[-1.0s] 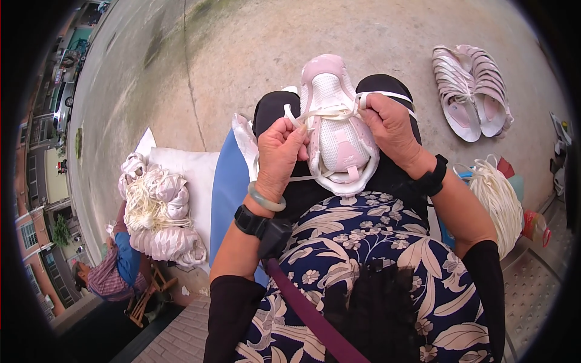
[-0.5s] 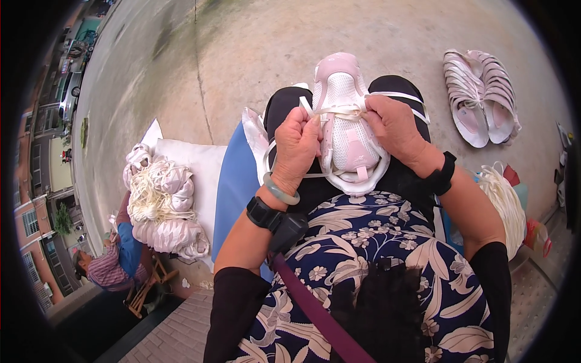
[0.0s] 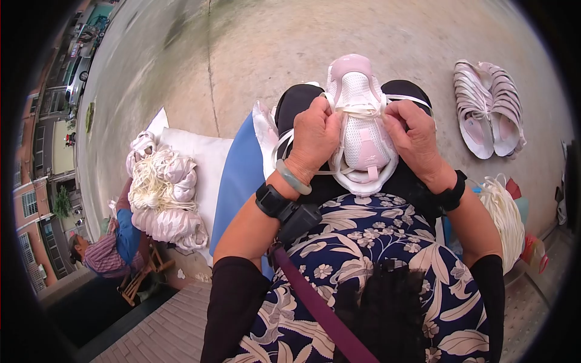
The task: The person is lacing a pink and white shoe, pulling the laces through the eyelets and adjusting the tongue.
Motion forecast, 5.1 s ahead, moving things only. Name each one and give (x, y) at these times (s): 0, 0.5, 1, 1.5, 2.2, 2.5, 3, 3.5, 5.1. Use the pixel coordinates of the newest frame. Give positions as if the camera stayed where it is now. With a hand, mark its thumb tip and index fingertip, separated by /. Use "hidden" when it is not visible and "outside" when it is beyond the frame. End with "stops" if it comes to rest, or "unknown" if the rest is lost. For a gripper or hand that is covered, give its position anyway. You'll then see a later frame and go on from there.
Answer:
white shoelace: (360, 111) (342, 116) (341, 113) (371, 118) (360, 113) (365, 116) (364, 117) (373, 105) (353, 118)
left hand: (342, 117)/(332, 111) (341, 134)/(334, 115) (343, 127)/(345, 114) (348, 127)/(343, 112) (332, 104)/(336, 98) (343, 107)/(347, 123) (336, 91)/(344, 106) (369, 126)/(370, 119) (193, 192)/(192, 194)
right hand: (387, 119)/(388, 115) (350, 125)/(351, 123) (350, 122)/(353, 123) (485, 187)/(487, 188) (399, 139)/(396, 124) (397, 138)/(397, 135) (458, 183)/(460, 184) (375, 146)/(374, 113) (382, 143)/(395, 114)

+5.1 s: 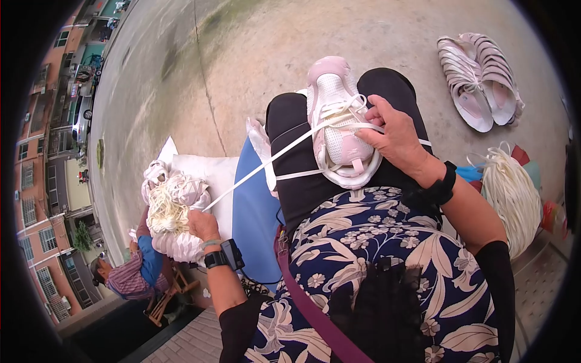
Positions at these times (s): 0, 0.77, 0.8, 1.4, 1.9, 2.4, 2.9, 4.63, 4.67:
left hand: (203, 211)/(202, 214) (329, 131)/(312, 130) (330, 131)/(313, 130) (288, 141)/(280, 150) (276, 152)/(274, 153) (227, 172)/(229, 170) (188, 201)/(193, 204) (307, 118)/(307, 114) (308, 118)/(307, 114)
right hand: (359, 134)/(368, 102) (356, 108)/(361, 113) (354, 110)/(361, 115) (350, 111)/(360, 111) (382, 127)/(386, 124) (447, 131)/(447, 127) (510, 130)/(509, 132) (372, 115)/(373, 113) (371, 116)/(371, 113)

